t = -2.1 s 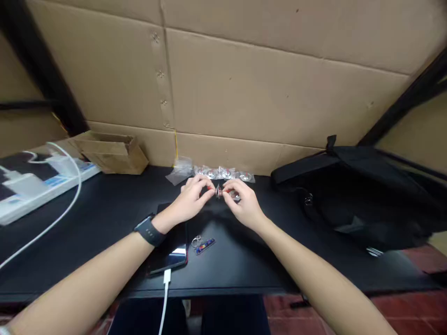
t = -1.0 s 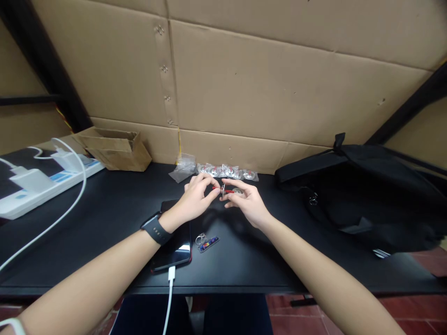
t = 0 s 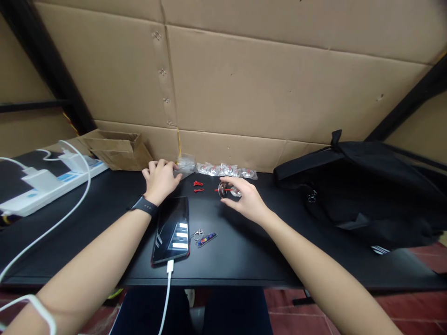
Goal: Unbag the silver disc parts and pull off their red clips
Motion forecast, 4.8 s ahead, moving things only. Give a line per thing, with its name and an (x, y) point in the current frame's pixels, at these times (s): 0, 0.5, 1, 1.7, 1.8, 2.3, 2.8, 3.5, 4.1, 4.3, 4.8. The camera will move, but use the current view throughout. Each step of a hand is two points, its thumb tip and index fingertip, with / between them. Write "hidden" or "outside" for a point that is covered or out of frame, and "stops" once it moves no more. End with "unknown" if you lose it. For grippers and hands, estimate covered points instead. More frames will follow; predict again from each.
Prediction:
pair of silver discs with red clips: (223, 190) (228, 185) (235, 180) (240, 208) (239, 209) (231, 209) (227, 208) (222, 205) (218, 198) stops
clear plastic bag: (185, 167) (186, 165) (223, 201) (218, 199) (218, 199) (218, 199) (218, 201) (213, 202) (211, 203) (212, 203) (220, 202)
left hand: (181, 175)/(177, 171) (177, 163)/(176, 165) (215, 213)/(215, 217) (216, 229)/(229, 219) (217, 228)/(230, 219) (219, 229)/(229, 221) (220, 231)/(231, 223) (221, 228)/(230, 225) (219, 229)/(222, 228) (219, 227)/(221, 228) (209, 198)/(214, 200)
right hand: (224, 200)/(220, 181) (228, 194)/(226, 178) (235, 189)/(234, 174) (239, 219)/(241, 212) (238, 220)/(240, 212) (228, 217)/(233, 207) (236, 212)/(232, 206) (228, 208)/(222, 198) (221, 204)/(219, 193) (221, 201)/(221, 191) (230, 196)/(224, 195)

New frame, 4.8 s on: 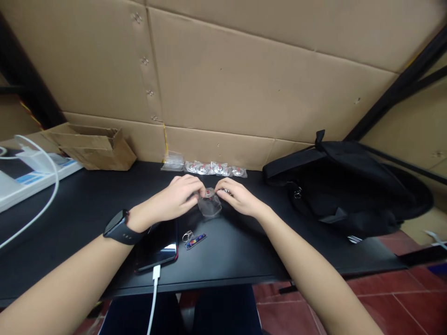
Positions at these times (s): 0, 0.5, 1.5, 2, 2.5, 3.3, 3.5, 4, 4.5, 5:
pair of silver discs with red clips: (210, 195) (211, 193) (210, 197) (208, 194) (210, 189) (240, 167) stops
clear plastic bag: (210, 203) (211, 194) (210, 198) (207, 194) (209, 189) (240, 167) stops
silver disc: (226, 189) (226, 189) (226, 189) (226, 189) (226, 189) (226, 189) (226, 189) (226, 187) (226, 185) (214, 182)
red clip: hidden hidden hidden hidden hidden (189, 189) (189, 189) (191, 185) (192, 181) (197, 180)
left hand: (199, 197)/(204, 199) (203, 197)/(199, 198) (206, 199)/(207, 196) (201, 193)/(200, 196) (201, 191)/(200, 195) (184, 188)/(185, 186) (186, 189)/(186, 188) (187, 184)/(188, 187) (194, 182)/(195, 181) (196, 179)/(196, 181)
right hand: (220, 194)/(215, 193) (220, 195)/(219, 197) (219, 198)/(211, 196) (214, 195)/(216, 198) (216, 195)/(217, 196) (238, 167)/(239, 170) (239, 169)/(240, 169) (227, 194)/(226, 183) (226, 192)/(226, 183) (216, 191)/(216, 178)

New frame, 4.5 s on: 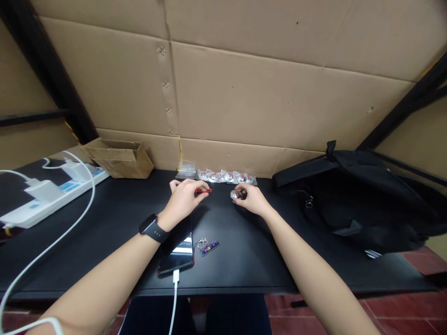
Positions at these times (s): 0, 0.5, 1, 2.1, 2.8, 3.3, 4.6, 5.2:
silver disc: (236, 195) (226, 192) (220, 194) (220, 194) (218, 194) (218, 197) (219, 213) (219, 213)
red clip: (205, 191) (210, 189) (216, 193) (219, 195) (220, 194) (224, 198) (222, 212) (222, 212)
left hand: (207, 191)/(208, 191) (209, 189)/(209, 190) (216, 195)/(218, 194) (215, 195)/(217, 195) (213, 194)/(215, 195) (220, 200)/(221, 194) (200, 193)/(199, 195) (205, 192)/(204, 194)
right hand: (236, 200)/(236, 191) (228, 201)/(228, 188) (220, 206)/(224, 189) (219, 205)/(225, 189) (221, 199)/(228, 188) (224, 198)/(229, 188) (226, 203)/(225, 195) (236, 203)/(234, 195)

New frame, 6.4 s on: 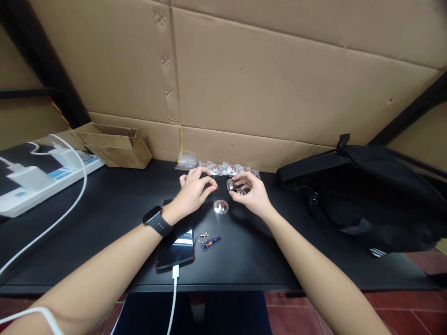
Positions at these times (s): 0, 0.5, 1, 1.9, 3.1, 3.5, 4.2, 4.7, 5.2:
silver disc: (232, 185) (223, 187) (222, 188) (229, 199) (226, 196) (229, 192) (226, 189) (225, 189) (225, 193)
red clip: (216, 188) (218, 188) (221, 189) (216, 189) (226, 194) stops
left hand: (215, 187)/(215, 188) (221, 188)/(222, 188) (220, 187)/(220, 189) (216, 187)/(215, 189) (224, 196)/(225, 197) (225, 193)/(226, 195) (222, 189)/(223, 190) (222, 190)/(222, 190) (223, 187)/(225, 179)
right hand: (230, 193)/(235, 182) (222, 197)/(230, 185) (226, 187)/(232, 182) (236, 205)/(231, 194) (233, 195)/(235, 183) (233, 192)/(238, 191) (227, 196)/(227, 189) (227, 191)/(226, 191) (228, 192)/(227, 194)

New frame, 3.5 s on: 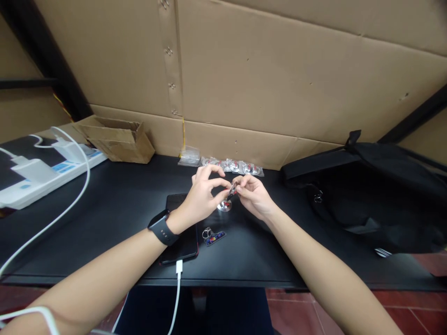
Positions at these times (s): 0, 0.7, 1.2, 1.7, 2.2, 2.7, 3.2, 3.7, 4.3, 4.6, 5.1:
silver disc: (233, 189) (230, 186) (229, 185) (228, 189) (222, 190) (214, 193) stops
red clip: (230, 189) (230, 187) (230, 186) (230, 188) (228, 189) (217, 192) stops
left hand: (229, 190)/(230, 191) (226, 186)/(227, 187) (226, 186)/(226, 187) (227, 184)/(229, 176) (226, 193)/(227, 187) (219, 191)/(220, 191) (198, 179)/(203, 174) (203, 181)/(202, 183) (205, 177)/(204, 179) (205, 182)/(204, 183) (214, 193)/(218, 192)
right hand: (238, 189)/(243, 188) (231, 192)/(231, 186) (231, 188)/(230, 188) (232, 188)/(231, 191) (232, 189)/(232, 191) (235, 195)/(233, 192) (243, 196)/(238, 186) (243, 197)/(240, 186) (244, 194)/(242, 184) (244, 198)/(241, 189) (224, 208)/(225, 199)

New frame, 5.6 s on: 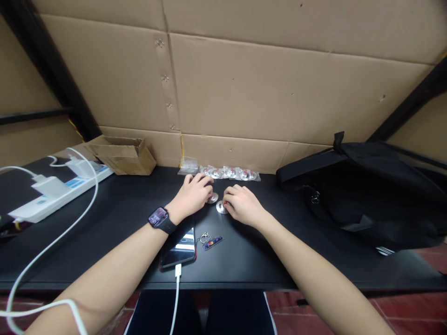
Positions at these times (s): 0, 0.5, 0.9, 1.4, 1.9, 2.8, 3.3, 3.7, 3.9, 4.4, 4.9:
silver disc: (221, 207) (224, 189) (224, 193) (229, 190) (231, 186) (243, 210) (239, 215) (236, 216) (230, 215) (228, 209) (226, 202)
silver disc: (213, 197) (221, 189) (223, 193) (227, 190) (229, 186) (242, 211) (239, 217) (236, 218) (230, 217) (228, 210) (226, 203)
red clip: (224, 205) (228, 189) (230, 189) (233, 188) (236, 186) (245, 206) (238, 212) (234, 212) (232, 211) hidden hidden
clear plastic bag: (189, 167) (189, 167) (189, 167) (189, 167) (187, 164) (225, 207) (225, 208) (225, 208) (227, 212) (230, 211) (227, 213)
left hand: (211, 193)/(211, 197) (219, 189)/(218, 191) (221, 194)/(220, 196) (188, 180)/(189, 178) (179, 169)/(181, 165) (225, 244)/(236, 228) (229, 247)/(240, 229) (228, 247)/(238, 231) (227, 247)/(238, 231) (225, 227)/(228, 229) (220, 218)/(225, 205)
right hand: (225, 204)/(226, 206) (226, 190)/(228, 192) (224, 193)/(220, 185) (228, 191)/(225, 183) (229, 191)/(228, 180) (245, 220)/(239, 209) (243, 224)/(237, 215) (242, 224)/(230, 212) (233, 221)/(228, 202) (225, 211)/(221, 192) (235, 215)/(228, 201)

